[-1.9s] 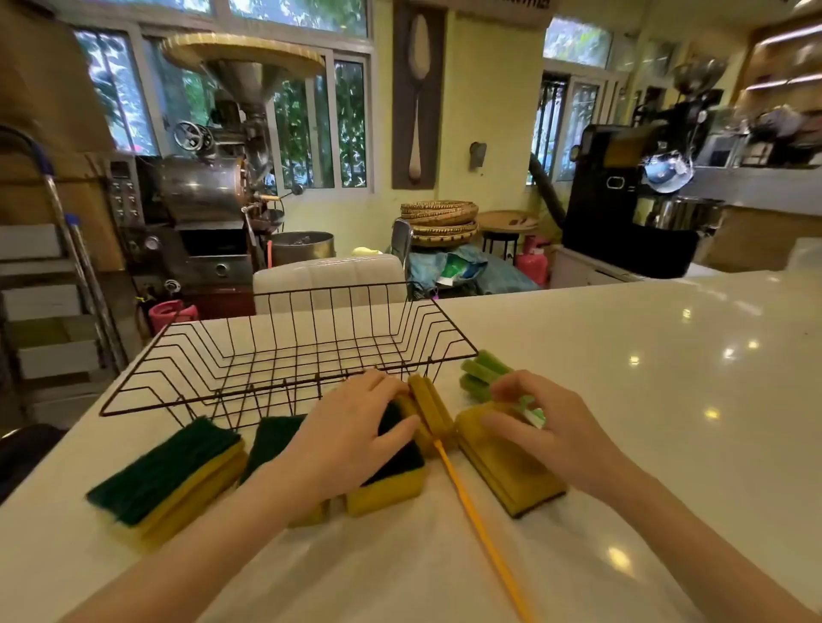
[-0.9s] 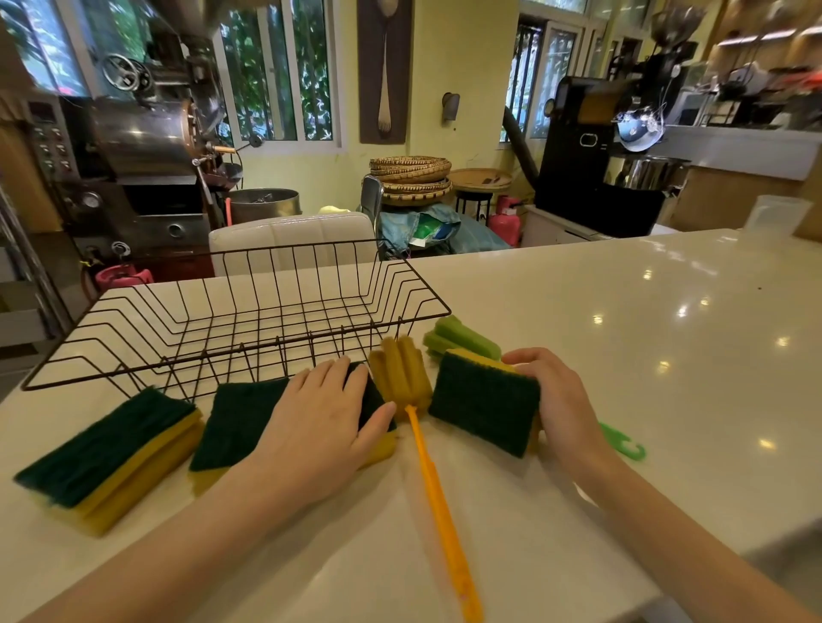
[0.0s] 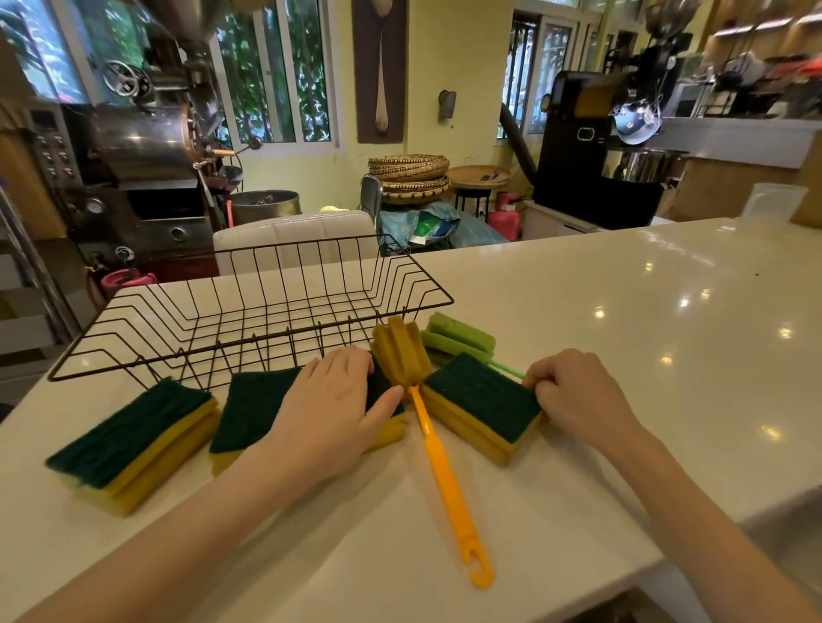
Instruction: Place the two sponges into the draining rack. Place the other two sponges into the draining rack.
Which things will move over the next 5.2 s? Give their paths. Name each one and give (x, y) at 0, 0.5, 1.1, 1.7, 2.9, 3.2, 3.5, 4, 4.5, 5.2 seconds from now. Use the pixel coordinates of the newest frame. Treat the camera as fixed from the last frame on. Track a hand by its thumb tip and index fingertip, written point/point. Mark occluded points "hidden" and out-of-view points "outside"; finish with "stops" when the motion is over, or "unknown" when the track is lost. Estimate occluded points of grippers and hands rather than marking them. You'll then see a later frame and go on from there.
yellow and green sponge: (480, 407) (484, 415) (507, 387) (401, 239) (352, 291) stops
yellow and green sponge: (378, 402) (364, 405) (363, 387) (318, 263) (307, 296) stops
yellow and green sponge: (254, 417) (254, 417) (254, 417) (254, 417) (254, 417) (254, 417) (254, 417) (254, 417) (275, 424) (277, 364)
yellow and green sponge: (135, 443) (135, 443) (135, 443) (135, 443) (135, 443) (135, 443) (135, 443) (135, 443) (174, 461) (150, 399)
left hand: (409, 381)/(385, 366) (392, 428)/(382, 370) (383, 405)/(382, 345) (330, 284)/(342, 241) (315, 308)/(323, 279) (301, 286)/(311, 243) (245, 318)/(252, 273) (174, 469)/(192, 393) (173, 505)/(222, 401) (150, 435)/(220, 347)
right hand: (547, 381)/(515, 388) (482, 429)/(446, 392) (533, 412)/(468, 373) (405, 257)/(373, 217) (352, 309)/(333, 277) (314, 286)/(300, 236) (243, 340)/(228, 266) (227, 474)/(217, 400) (268, 467)/(240, 410) (277, 385)/(248, 348)

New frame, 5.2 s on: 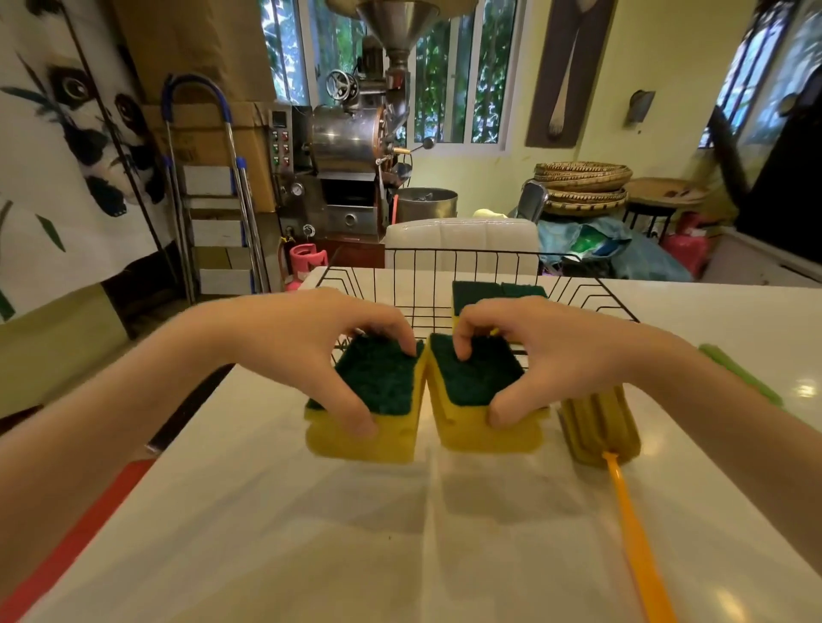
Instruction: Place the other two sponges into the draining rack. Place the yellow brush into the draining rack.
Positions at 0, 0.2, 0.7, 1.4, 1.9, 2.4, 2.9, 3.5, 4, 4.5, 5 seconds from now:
yellow and green sponge: (483, 392) (481, 314) (436, 256) (434, 300) (430, 307) stops
yellow and green sponge: (369, 396) (368, 321) (376, 290) (379, 308) (380, 308) stops
yellow sponge brush with orange handle: (622, 495) (622, 495) (622, 495) (622, 495) (622, 495) (622, 495) (622, 495) (628, 517) (699, 474) (588, 323) (461, 314)
left hand: (373, 437)/(429, 358) (374, 336)/(422, 290) (380, 307)/(401, 263) (382, 324)/(395, 284) (385, 323)/(399, 287) (491, 296)/(503, 267) (617, 430)/(722, 391) (595, 435)/(648, 430) (631, 437)/(679, 395) (521, 317)/(548, 271) (414, 322)/(421, 285)
right hand: (484, 417)/(457, 368) (473, 327)/(448, 291) (431, 265)/(430, 235) (425, 309)/(418, 280) (422, 320)/(414, 289) (490, 288)/(481, 245) (685, 403)/(711, 329) (643, 548)/(639, 526) (732, 518)/(735, 509) (589, 339)/(599, 333) (483, 320)/(481, 316)

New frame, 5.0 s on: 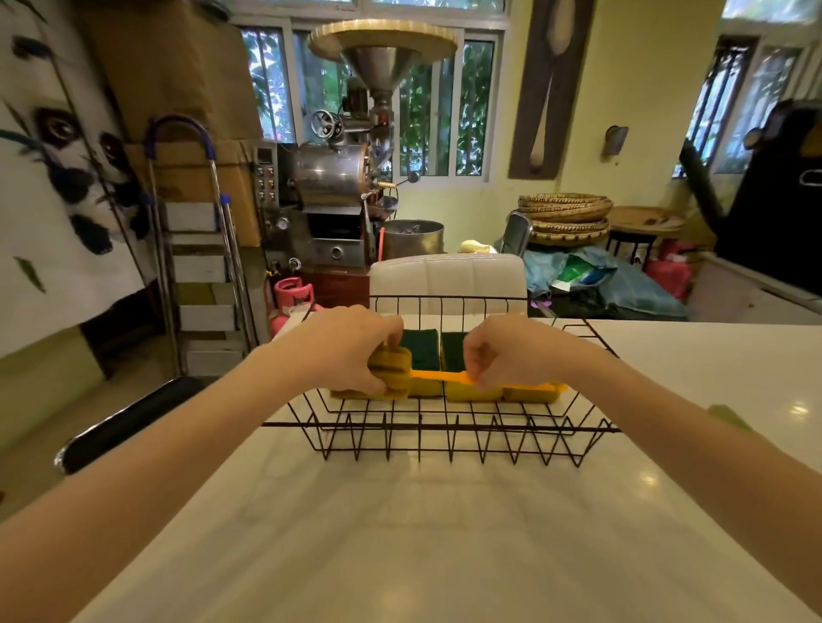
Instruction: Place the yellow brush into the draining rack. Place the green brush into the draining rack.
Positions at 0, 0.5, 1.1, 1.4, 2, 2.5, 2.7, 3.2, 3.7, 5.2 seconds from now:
yellow sponge brush with orange handle: (446, 376) (422, 402) (429, 404) (439, 412) stops
green sponge brush: (732, 419) (732, 419) (732, 419) (732, 419) (732, 419) outside outside outside (589, 329) (447, 397)
left hand: (394, 388)/(402, 344) (380, 411)/(387, 368) (393, 392)/(398, 367) (467, 384)/(481, 348) outside (768, 501)/outside (777, 492)/outside (733, 375)/outside (530, 285)/(562, 185) (397, 395)/(416, 390)
right hand: (471, 384)/(468, 381) (449, 401)/(444, 397) (461, 403)/(443, 395) (498, 392)/(481, 365) outside outside outside outside (607, 364)/(590, 351) (532, 420)/(510, 374)

